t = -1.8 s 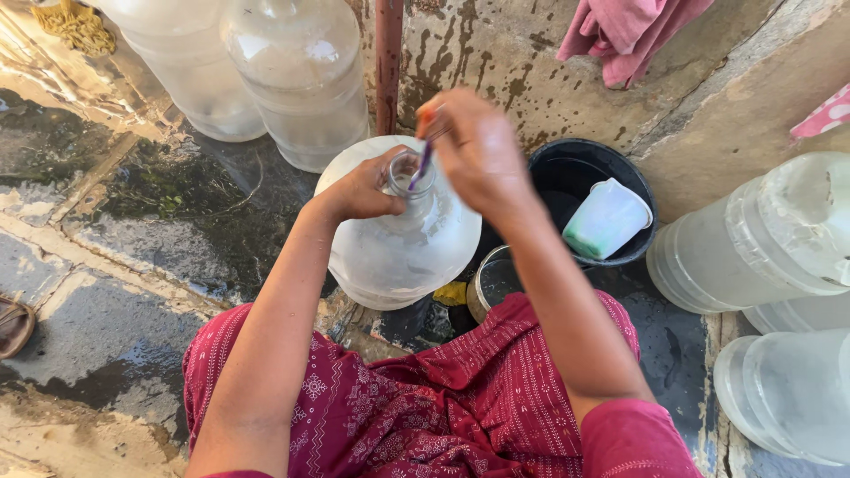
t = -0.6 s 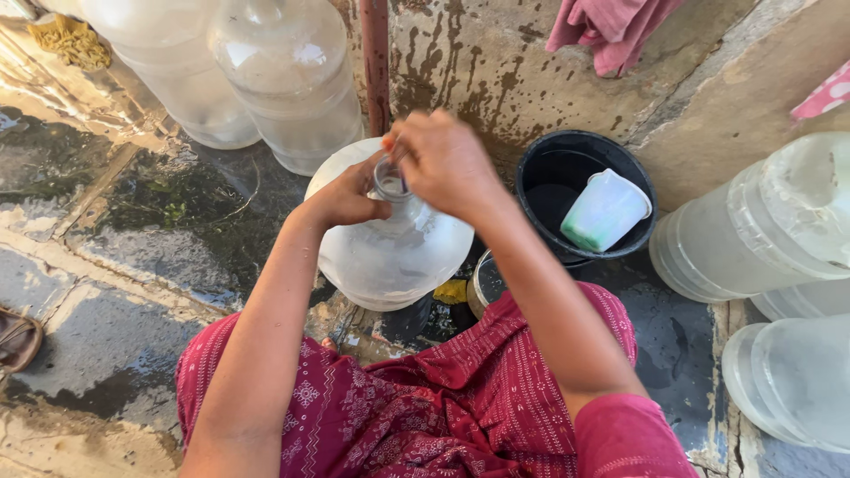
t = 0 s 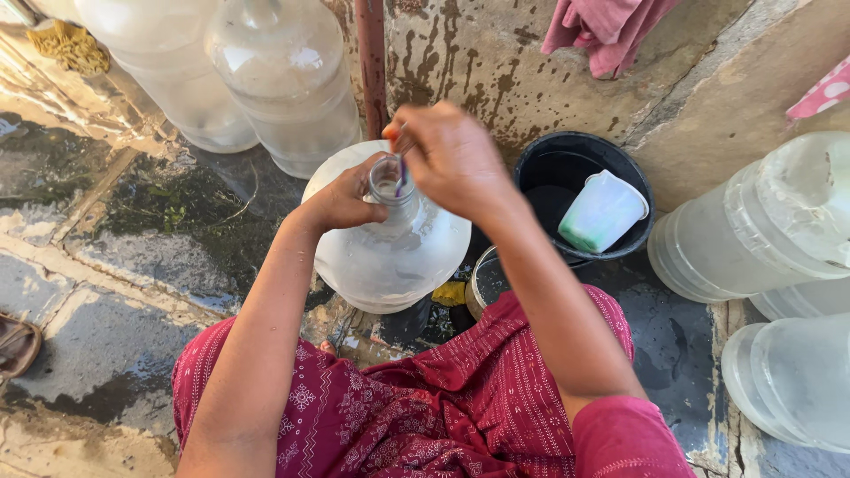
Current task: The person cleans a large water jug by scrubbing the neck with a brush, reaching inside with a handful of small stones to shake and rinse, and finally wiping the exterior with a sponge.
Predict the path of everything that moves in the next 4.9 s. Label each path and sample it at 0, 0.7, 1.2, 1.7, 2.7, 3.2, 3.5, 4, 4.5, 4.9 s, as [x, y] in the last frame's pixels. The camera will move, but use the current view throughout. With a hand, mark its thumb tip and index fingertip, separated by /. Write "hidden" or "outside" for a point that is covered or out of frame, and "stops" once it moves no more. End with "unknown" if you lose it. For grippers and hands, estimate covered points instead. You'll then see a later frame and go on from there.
purple and white toothbrush: [401, 170] [403, 171] [404, 172] [393, 161] [394, 174] [394, 177] [411, 161] [414, 161] [415, 156] [394, 162]
left hand: [384, 216]/[400, 167] [384, 216]/[395, 159] [404, 220]/[403, 150] [393, 216]/[385, 150] [389, 226]/[396, 156] [389, 229]/[395, 162] [387, 234]/[406, 178] [384, 232]/[404, 177] [385, 230]/[403, 174] [410, 210]/[381, 146]
right hand: [401, 138]/[402, 139] [393, 164]/[393, 150] [403, 156]/[403, 151] [387, 137]/[393, 153] [391, 143]/[393, 151] [386, 150]/[394, 160] [411, 127]/[425, 143] [425, 116]/[430, 137] [426, 106]/[426, 125] [386, 135]/[396, 141]

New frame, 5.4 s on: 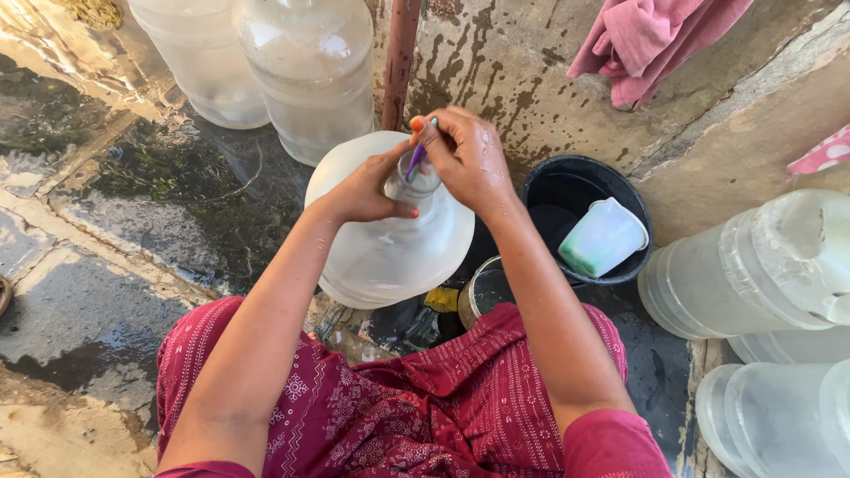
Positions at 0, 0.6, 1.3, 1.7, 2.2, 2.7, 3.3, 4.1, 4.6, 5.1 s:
purple and white toothbrush: [417, 155] [424, 162] [426, 166] [443, 152] [433, 160] [442, 163] [449, 155] [438, 183] [438, 190] [446, 191]
left hand: [413, 215]/[418, 135] [410, 224]/[425, 150] [412, 218]/[436, 157] [407, 214]/[437, 169] [408, 215]/[435, 162] [408, 215]/[437, 167] [426, 219]/[422, 147] [423, 231]/[438, 161] [427, 229]/[440, 173] [428, 230]/[440, 177]
right hand: [420, 124]/[424, 135] [421, 128]/[424, 148] [423, 129]/[431, 152] [461, 101]/[455, 114] [447, 125]/[443, 119] [460, 116]/[456, 136] [457, 127]/[458, 139] [440, 153]/[440, 165] [441, 155]/[448, 168] [452, 160]/[457, 173]

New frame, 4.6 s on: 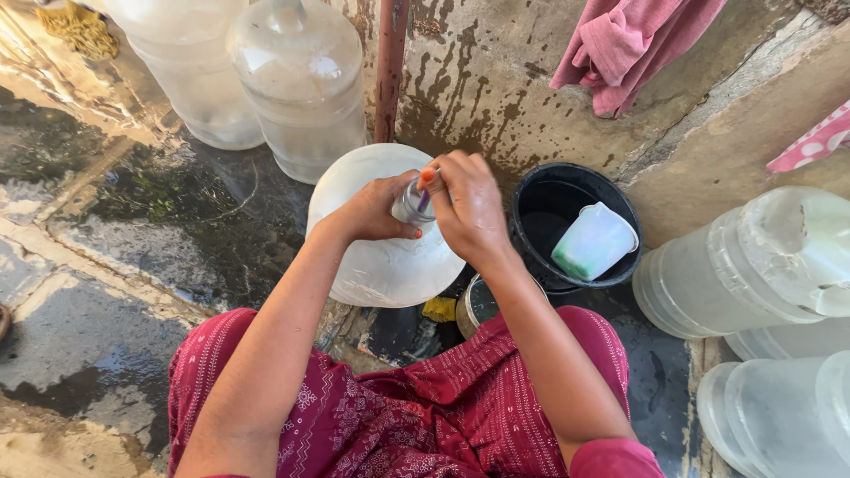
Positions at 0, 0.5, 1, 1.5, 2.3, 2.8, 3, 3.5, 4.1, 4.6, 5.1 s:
large clear plastic water jug: [389, 227] [386, 229] [384, 229] [380, 242] [381, 242] [382, 240] [381, 238] [379, 239] stops
purple and white toothbrush: [424, 199] [431, 199] [439, 199] [464, 206] [446, 198] [452, 196] [428, 201] [435, 195] [427, 195] [442, 186] [463, 183]
left hand: [417, 238]/[428, 183] [418, 238]/[428, 188] [432, 237]/[430, 172] [425, 254]/[439, 199] [423, 250]/[431, 208] [426, 246]/[432, 204] [434, 243]/[425, 179] [435, 237]/[430, 179] [419, 245]/[425, 191] [433, 229]/[412, 166] [433, 236]/[424, 184]
right hand: [425, 165]/[433, 178] [435, 170]/[441, 183] [448, 175]/[451, 188] [499, 158]/[488, 180] [469, 172]/[458, 180] [482, 159]/[470, 165] [442, 173]/[437, 177] [450, 166]/[446, 174] [446, 164]/[441, 170] [471, 152]/[460, 162] [505, 142]/[489, 153]

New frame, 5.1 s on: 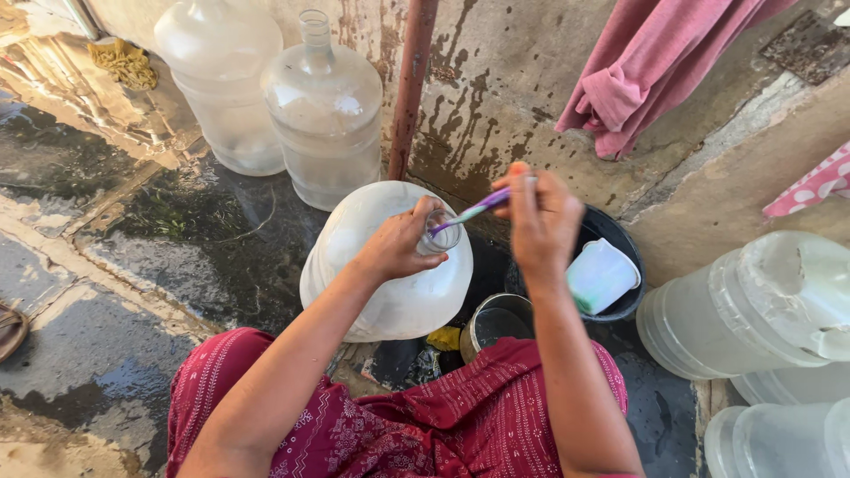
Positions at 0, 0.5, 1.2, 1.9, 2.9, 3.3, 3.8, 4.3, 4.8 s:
purple and white toothbrush: [475, 208] [491, 207] [469, 212] [436, 221] [446, 221] [463, 220] [472, 217] stops
right hand: [517, 172]/[501, 181] [541, 160]/[522, 174] [508, 172]/[493, 181] [444, 187]/[443, 206] [461, 186]/[459, 207] [489, 182]/[479, 204] [504, 178]/[487, 204] [511, 182]/[495, 201] [508, 185]/[496, 206]

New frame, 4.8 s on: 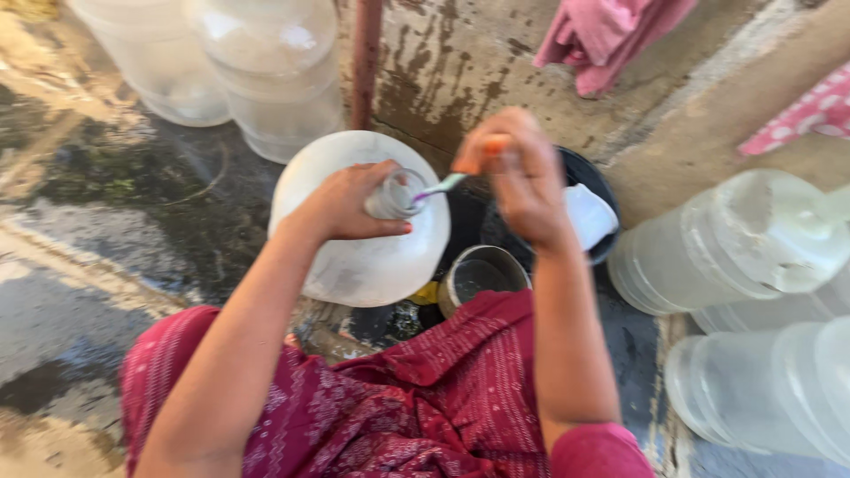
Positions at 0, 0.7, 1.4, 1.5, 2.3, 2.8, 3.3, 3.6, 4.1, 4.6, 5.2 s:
large clear plastic water jug: [360, 219] [346, 233] [350, 225] [352, 225] [363, 216] [359, 217] [364, 216] [367, 215] [372, 205] [363, 202] [366, 199]
purple and white toothbrush: [449, 182] [425, 191] [409, 191] [395, 201] [421, 176] [399, 188] [446, 173] [403, 193] [402, 174] [404, 177] [406, 180]
left hand: [406, 233]/[402, 184] [398, 234]/[402, 169] [389, 235]/[403, 180] [390, 235]/[404, 176] [398, 230]/[391, 159] [399, 223]/[389, 173] [394, 230]/[398, 175] [394, 229]/[400, 171] [415, 224]/[393, 151] [403, 215]/[390, 147] [411, 221]/[404, 153]
right hand: [485, 144]/[472, 168] [453, 148]/[443, 173] [433, 151]/[425, 166] [396, 164]/[402, 184] [427, 142]/[430, 166] [395, 160]/[403, 177] [492, 114]/[469, 127] [406, 151]/[407, 159] [400, 150]/[406, 159] [404, 150]/[407, 163] [407, 148]/[410, 162]

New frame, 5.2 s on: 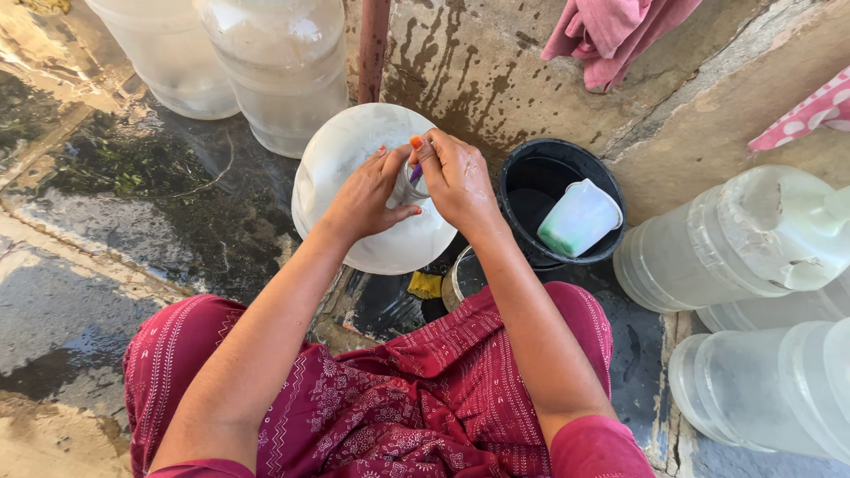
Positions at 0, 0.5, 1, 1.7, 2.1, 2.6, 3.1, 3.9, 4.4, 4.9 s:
large clear plastic water jug: [376, 190] [385, 188] [386, 187] [389, 189] [391, 187] [390, 187] [388, 188] [387, 188] [377, 209] [394, 205]
purple and white toothbrush: [417, 170] [436, 164] [443, 165] [432, 172] [435, 176] [448, 168] [451, 169] [427, 178] [420, 186] [454, 183]
left hand: [420, 212]/[414, 144] [421, 212]/[414, 152] [423, 214]/[419, 155] [417, 209]/[416, 157] [418, 209]/[418, 158] [417, 209]/[419, 158] [418, 210]/[421, 158] [435, 201]/[414, 152] [405, 227]/[411, 174] [440, 228]/[436, 160]
right hand: [419, 137]/[421, 152] [456, 125]/[448, 130] [459, 121]/[453, 134] [431, 130]/[433, 146] [441, 141]/[442, 140] [456, 133]/[455, 139] [455, 139]/[462, 153] [422, 150]/[431, 160] [423, 155]/[434, 170] [456, 146]/[468, 156]

